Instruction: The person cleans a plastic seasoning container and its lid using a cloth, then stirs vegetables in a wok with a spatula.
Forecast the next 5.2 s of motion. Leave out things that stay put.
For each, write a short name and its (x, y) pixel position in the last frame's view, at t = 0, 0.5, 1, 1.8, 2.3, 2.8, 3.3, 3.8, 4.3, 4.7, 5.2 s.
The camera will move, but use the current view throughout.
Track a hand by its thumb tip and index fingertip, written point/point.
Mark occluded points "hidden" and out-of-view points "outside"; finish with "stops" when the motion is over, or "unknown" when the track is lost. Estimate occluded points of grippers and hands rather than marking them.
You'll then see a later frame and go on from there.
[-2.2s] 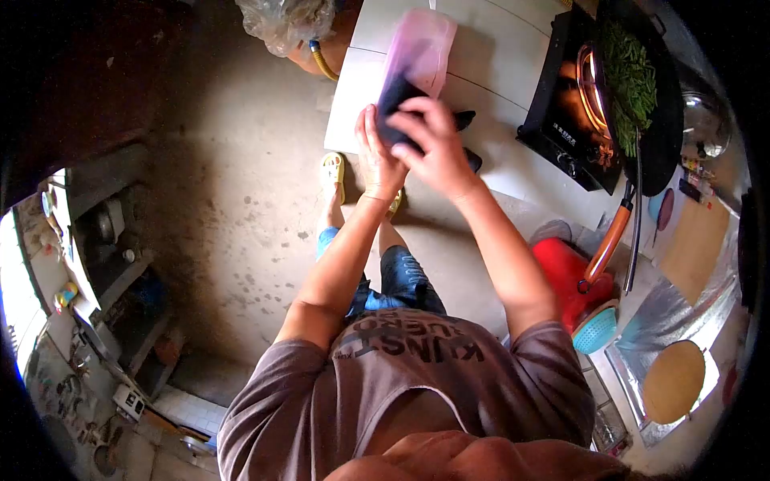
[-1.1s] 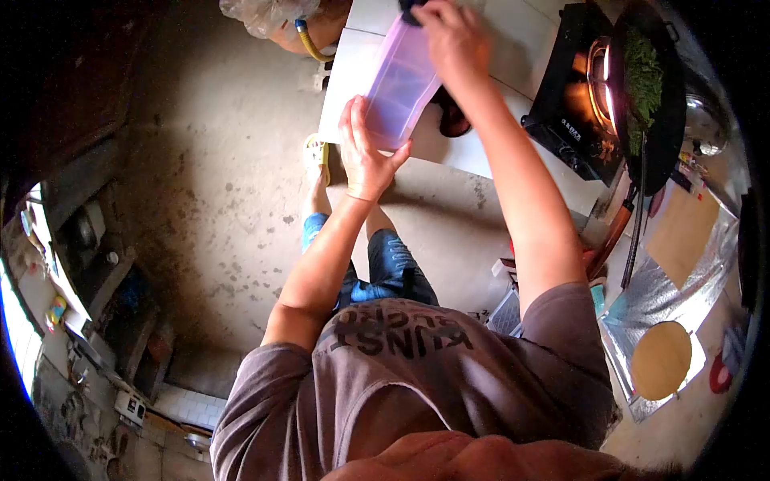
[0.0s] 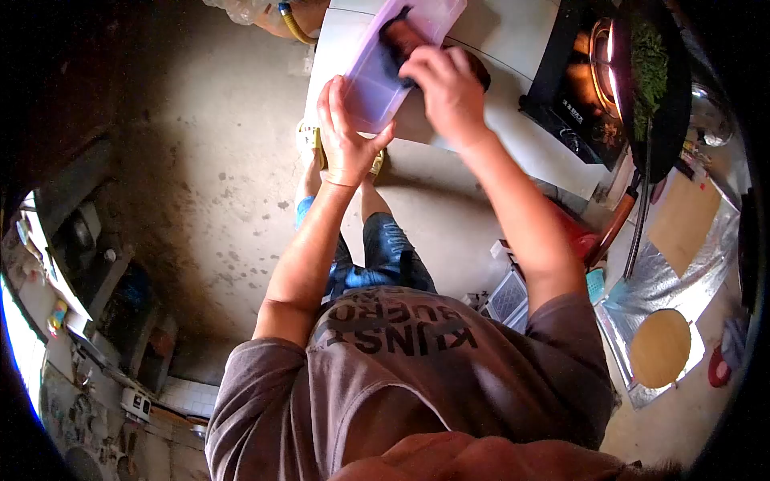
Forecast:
pink plastic container with translucent lid: (398, 55) (395, 56) (399, 50) (385, 61) (392, 63) (392, 54) (389, 56) (378, 52) (381, 57) (396, 61) (404, 71)
black and maroon cloth: (421, 51) (414, 61) (390, 96) (425, 76) (450, 84) (425, 110) (445, 115) (402, 111) (490, 135) (491, 93) (472, 76)
left hand: (390, 124)/(339, 77) (388, 123)/(339, 75) (385, 119)/(336, 70) (381, 118)/(334, 68) (386, 124)/(339, 69) (392, 118)/(344, 66) (385, 127)/(337, 67) (378, 121)/(330, 67) (352, 133)/(325, 53) (393, 86)/(407, 18) (404, 101)/(421, 44)
right hand: (423, 77)/(408, 70) (423, 82)/(407, 76) (390, 115)/(381, 110) (437, 60)/(420, 52) (479, 40)/(487, 30) (412, 99)/(418, 82) (466, 70)/(474, 58) (386, 118)/(392, 101) (515, 118)/(518, 103) (506, 79)/(505, 62) (442, 81)/(449, 25)

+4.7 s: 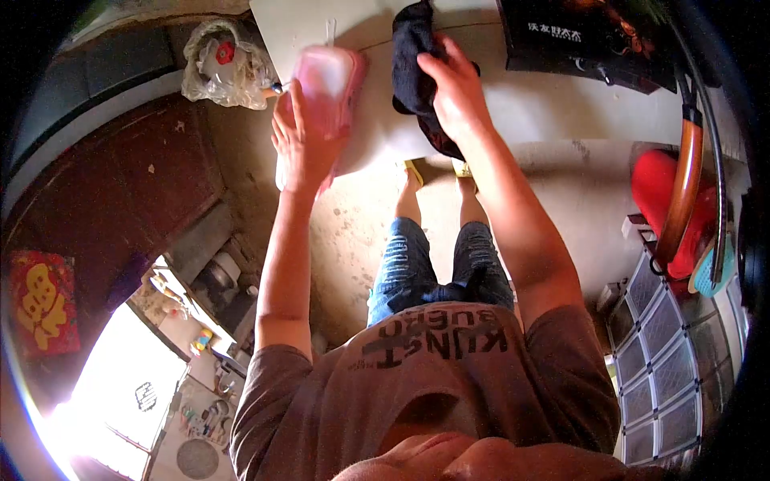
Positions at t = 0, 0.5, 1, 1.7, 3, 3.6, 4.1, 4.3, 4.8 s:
pink plastic container with translucent lid: (322, 111) (328, 117) (332, 116) (349, 107) (299, 126) (242, 177) (226, 177) (217, 178) (216, 182)
black and maroon cloth: (422, 78) (400, 72) (412, 63) (417, 77) (370, 140) (383, 55) (331, 160) (342, 201) (350, 178)
left hand: (346, 125)/(293, 79) (358, 134)/(316, 91) (363, 138)/(319, 88) (319, 167)/(309, 155) (294, 174)/(310, 149) (250, 238)/(261, 199) (224, 245)/(246, 202) (210, 243)/(233, 198) (211, 253)/(237, 194)
right hand: (421, 53)/(417, 34) (360, 104)/(344, 44) (367, 98)/(387, 69) (388, 60)/(402, 28) (369, 186)/(354, 167) (404, 15)/outside (326, 169)/(319, 170) (342, 168)/(330, 171) (354, 181)/(346, 158)

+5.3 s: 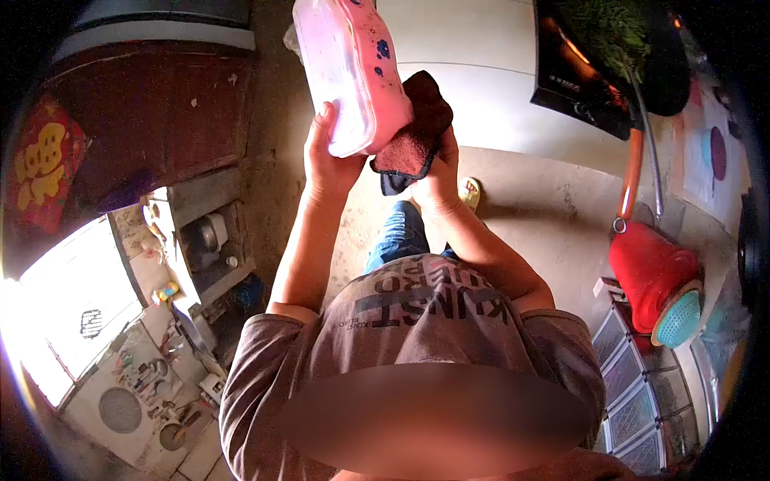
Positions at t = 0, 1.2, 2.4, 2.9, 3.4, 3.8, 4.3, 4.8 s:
pink plastic container with translucent lid: (351, 70) (433, 437) (597, 429) (545, 428) (524, 403) (526, 375) (518, 346) (374, 163)
black and maroon cloth: (413, 132) (563, 224) (598, 253) (585, 262) (516, 229) (520, 236) (501, 222) (490, 79)
left hand: (323, 104)/(353, 85) outside/(410, 447) outside/(587, 465) outside/(561, 425) (421, 437)/(498, 363) (410, 400)/(468, 323) (408, 379)/(466, 287) (337, 201)/(359, 159)
right hand: (411, 139)/(417, 102) (469, 435)/(497, 454) (477, 472)/outside (546, 457)/(562, 464) (439, 431)/(535, 413) (524, 428)/(561, 426) (490, 379)/(530, 358) (489, 139)/(517, 109)

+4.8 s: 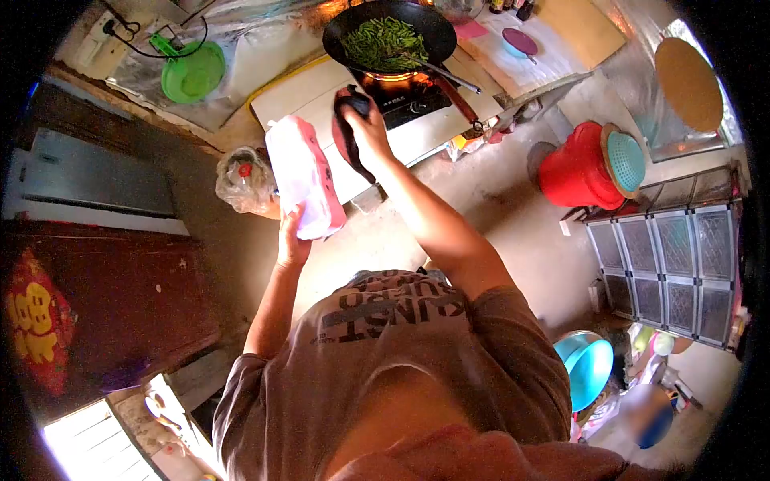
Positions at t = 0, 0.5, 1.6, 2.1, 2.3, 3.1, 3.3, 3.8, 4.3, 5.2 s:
pink plastic container with translucent lid: (306, 176) (300, 143) (301, 109) stops
long metal spatula: (448, 75) (438, 75) (451, 25) (423, 40) (453, 53) (450, 23) (414, 35) (423, 62) (453, 54) (420, 39)
green vegetable pieces: (384, 44) (384, 44) (361, 30) (359, 32) (360, 22) (377, 34) (372, 37) (372, 41) (380, 25) (374, 41)
left hand: (295, 208)/(298, 192) (298, 161)/(293, 153) (294, 121)/(291, 118) (297, 128)/(289, 124) (310, 129)/(309, 122) (434, 114)/(434, 110) (449, 107)/(449, 107) (458, 106)/(459, 112) (458, 110)/(458, 113) (445, 122)/(446, 128)
right hand: (344, 114)/(350, 101) (447, 84)/(444, 65) outside (432, 22)/(428, 25) (460, 13)/(456, 19) (466, 9)/(458, 5) (441, 19)/(434, 16) (451, 37)/(443, 37) (476, 20)/(468, 24) (447, 23)/(439, 19)

